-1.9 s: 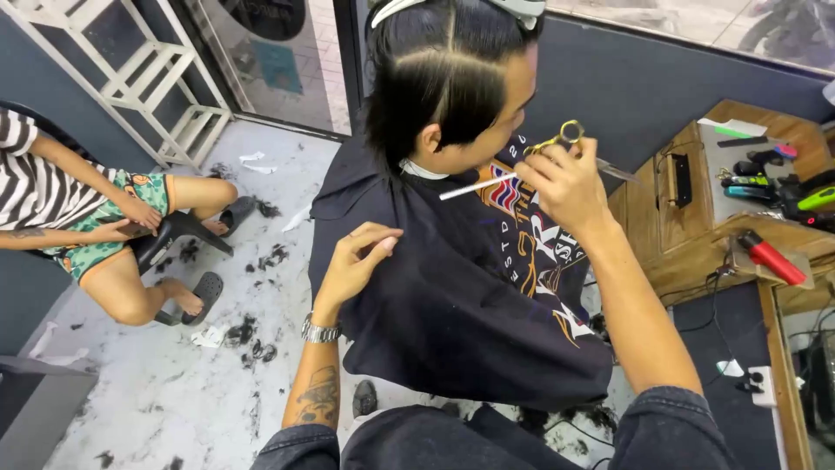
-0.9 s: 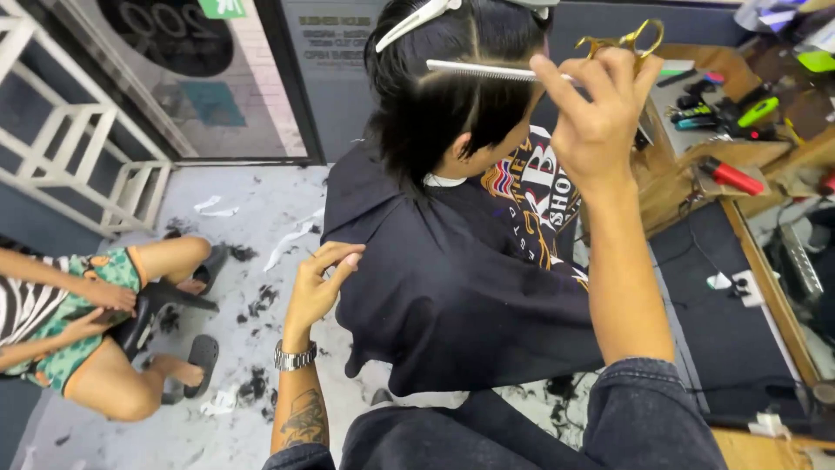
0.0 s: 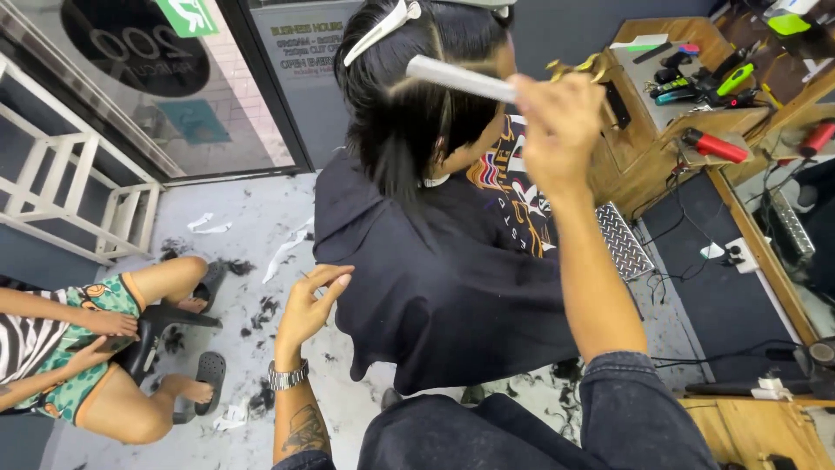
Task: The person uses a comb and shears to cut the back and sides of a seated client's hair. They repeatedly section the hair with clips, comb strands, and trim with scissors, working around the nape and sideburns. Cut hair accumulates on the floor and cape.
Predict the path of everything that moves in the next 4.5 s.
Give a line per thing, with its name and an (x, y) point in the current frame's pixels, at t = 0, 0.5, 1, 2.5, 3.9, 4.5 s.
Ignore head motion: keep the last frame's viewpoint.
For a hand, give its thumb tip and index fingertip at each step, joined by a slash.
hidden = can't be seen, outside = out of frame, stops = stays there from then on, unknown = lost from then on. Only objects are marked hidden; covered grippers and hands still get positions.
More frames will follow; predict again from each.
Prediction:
white barber comb: (480, 86) (438, 218) (450, 185) (484, 158) (516, 149) (434, 146)
gold-handled shears: (583, 76) (516, 161) (527, 161) hidden hidden (414, 200)
left hand: (347, 277)/(357, 271) (330, 241)/(335, 230) (389, 144)/(406, 125) (415, 156)/(398, 163) (405, 135)/(360, 140) outside/(435, 90)
right hand: (526, 92)/(514, 81) (480, 194)/(452, 206) (485, 182)/(463, 178) (490, 185)/(497, 186) (508, 183)/(514, 174) (420, 192)/(418, 166)

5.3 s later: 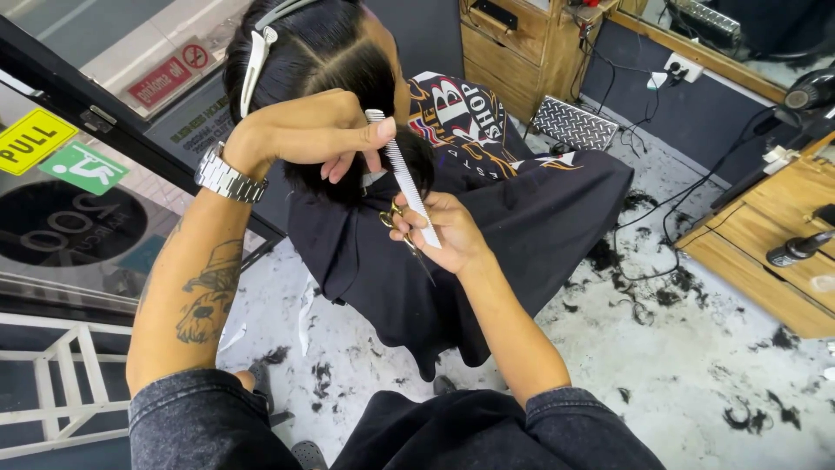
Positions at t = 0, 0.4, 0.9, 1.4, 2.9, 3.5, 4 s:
white barber comb: (403, 178) (538, 130) (349, 158) (356, 155) (361, 184) (365, 137) (381, 201)
gold-handled shears: (410, 239) (475, 185) (486, 175) (413, 236) (435, 161) (456, 73) (412, 175)
left hand: (394, 128)/(368, 188) (385, 123)/(380, 176) (371, 138)/(389, 164) (378, 135)/(397, 160) (384, 160)/(404, 175) (292, 189)/(279, 132) (343, 182)/(348, 176)
right hand: (410, 215)/(399, 202) (492, 173)/(503, 153) (516, 138)/(514, 119) (408, 275)/(398, 242) (431, 169)/(425, 138) (417, 113)/(405, 122) (394, 204)/(388, 205)

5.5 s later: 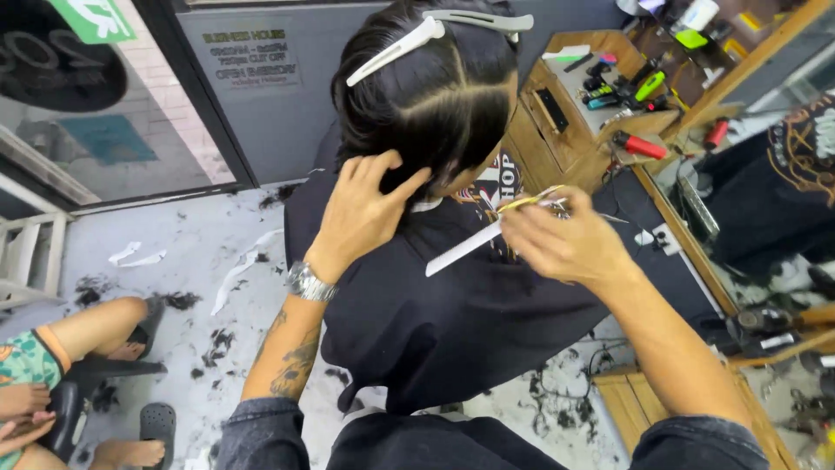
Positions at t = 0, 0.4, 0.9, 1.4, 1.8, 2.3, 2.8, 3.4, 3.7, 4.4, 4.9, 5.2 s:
white barber comb: (480, 239) (482, 94) (463, 151) (472, 94) (473, 222) (470, 283) (460, 138) (448, 157) (485, 169) (469, 157) (435, 100) (437, 124)
gold-handled shears: (555, 206) (599, 20) (534, 102) (573, 42) (528, 186) hidden hidden (520, 137) (572, 100) (518, 94) (510, 8) (494, 27)
left hand: (400, 184)/(427, 169) (393, 133)/(353, 129) (376, 136)/(334, 134) (404, 129)/(370, 119) (399, 222)/(396, 213) (491, 292)/(494, 284) (375, 148)/(354, 119) (416, 114)/outside (409, 113)/outside (387, 117)/(347, 5) (386, 127)/(333, 17) (406, 171)/(390, 154)
right hand: (512, 232)/(503, 225) (554, 55)/(533, 58) (491, 117)/(491, 127) (530, 67)/(511, 69) (513, 201)/(498, 211) (484, 286)/(469, 287) (492, 155)/(485, 149) (498, 157)/(474, 154) (526, 128)/(511, 138) (486, 120)/(480, 136) (479, 46)/(457, 63) (482, 76)/(456, 92)

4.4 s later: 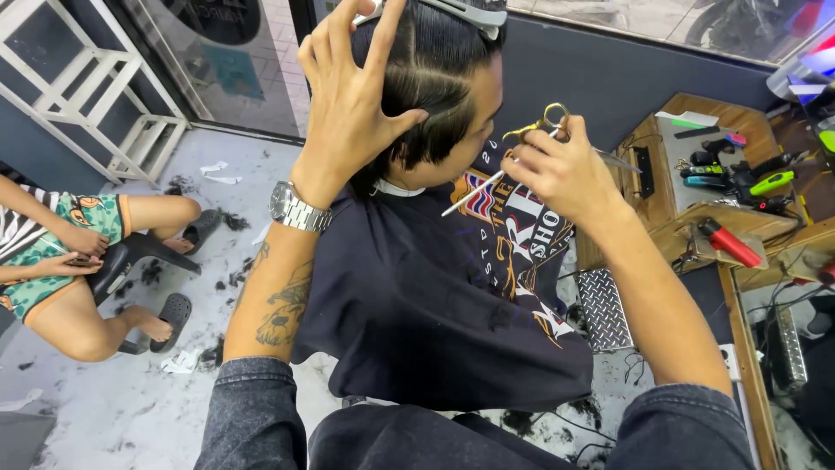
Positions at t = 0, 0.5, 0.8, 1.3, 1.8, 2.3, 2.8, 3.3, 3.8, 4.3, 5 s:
white barber comb: (496, 178) (473, 110) (479, 138) (499, 159) (477, 125) (493, 151) (554, 170) (541, 145) (558, 142) (545, 113) (541, 112)
gold-handled shears: (564, 133) (571, 44) (562, 62) (575, 64) (560, 39) (557, 57) (656, 97) (662, 120) (616, 197) (595, 145) (576, 77)
left hand: (426, 113)/outside (422, 121)/(384, 5) (410, 160)/(400, 140) (418, 193)/(456, 171) (404, 205)/(457, 183) (399, 162)/(463, 129) (449, 147)/(493, 136) (486, 161)/(493, 138) (497, 162)/(504, 141) (482, 156)/(513, 146) (402, 167)/(473, 142)
right hand: (525, 148)/(513, 162) (530, 73)/(504, 82) (539, 107)/(505, 114) (545, 123)/(523, 129) (534, 84)/(509, 99) (536, 109)/(524, 127) (593, 137)/(583, 148) (585, 127)/(570, 130) (582, 128)/(584, 119) (560, 112)/(566, 101) (562, 105)/(573, 92)

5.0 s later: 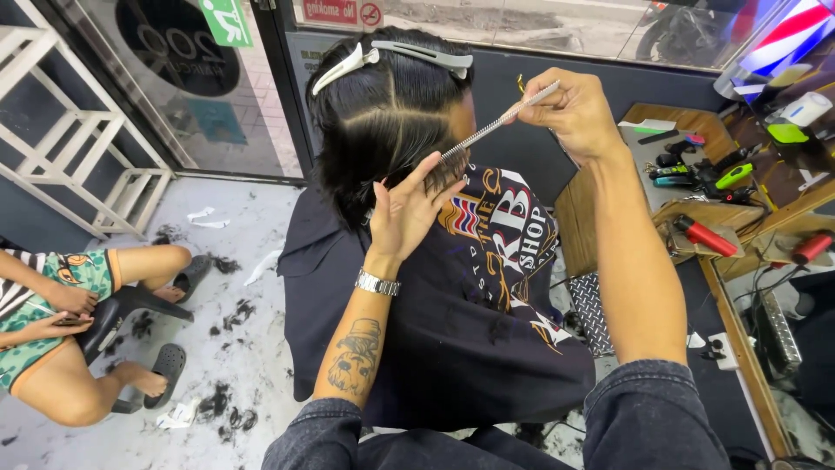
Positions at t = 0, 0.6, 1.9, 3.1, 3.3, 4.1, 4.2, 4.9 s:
white barber comb: (498, 123) (493, 135) (438, 202) (433, 200) (432, 199) (429, 246) (433, 243) (485, 137)
gold-handled shears: (524, 89) (529, 91) (667, 156) (517, 128) (491, 135) (567, 189) (539, 200) (570, 120)
left hand: (377, 182)/(439, 155) (367, 175)/(435, 152) (428, 164)/(466, 144) (425, 163)/(461, 146) (423, 160)/(459, 144) (443, 213)/(480, 220) (427, 207)/(473, 222) (406, 140)/(388, 117)
right hand: (516, 114)/(525, 102) (521, 120)/(531, 108) (659, 159)/(658, 154) (546, 109)/(514, 90) (513, 116)/(484, 100) (554, 190)/(556, 163) (533, 224)/(533, 212) (520, 125)/(503, 122)

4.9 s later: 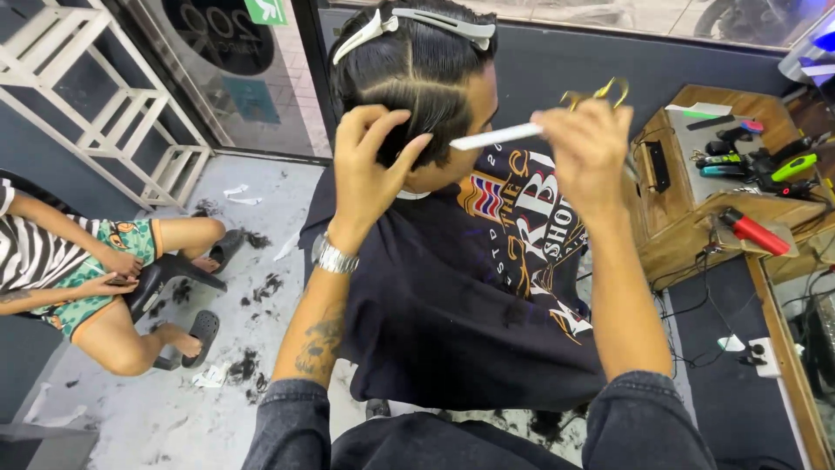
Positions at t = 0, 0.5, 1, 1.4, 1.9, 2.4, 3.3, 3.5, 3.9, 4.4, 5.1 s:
white barber comb: (511, 133) (482, 81) (484, 161) (485, 129) (486, 101) (503, 159) (500, 84) (491, 81) (491, 77) (485, 143) (527, 192)
gold-handled shears: (607, 117) (590, 33) (561, 97) (565, 86) (586, 36) (572, 104) (597, 42) (574, 52) (597, 1) (552, 77) (593, 162)
left hand: (427, 136)/(408, 112) (427, 93)/(394, 74) (426, 93)/(396, 75) (430, 93)/(398, 73) (426, 124)/(408, 77) (429, 122)/(414, 80) (465, 74)/(433, 19) (450, 91)/(430, 25) (435, 96)/(409, 31) (434, 93)/(406, 26) (483, 215)/(493, 202)
right hand: (550, 121)/(532, 118) (545, 45)/(516, 60) (524, 126)/(504, 134) (514, 112)/(504, 107) (532, 61)/(527, 74) (539, 121)/(531, 133) (546, 57)/(529, 60) (513, 68)/(507, 73) (546, 39)/(527, 44) (516, 113)/(498, 116) (557, 186)/(526, 181)

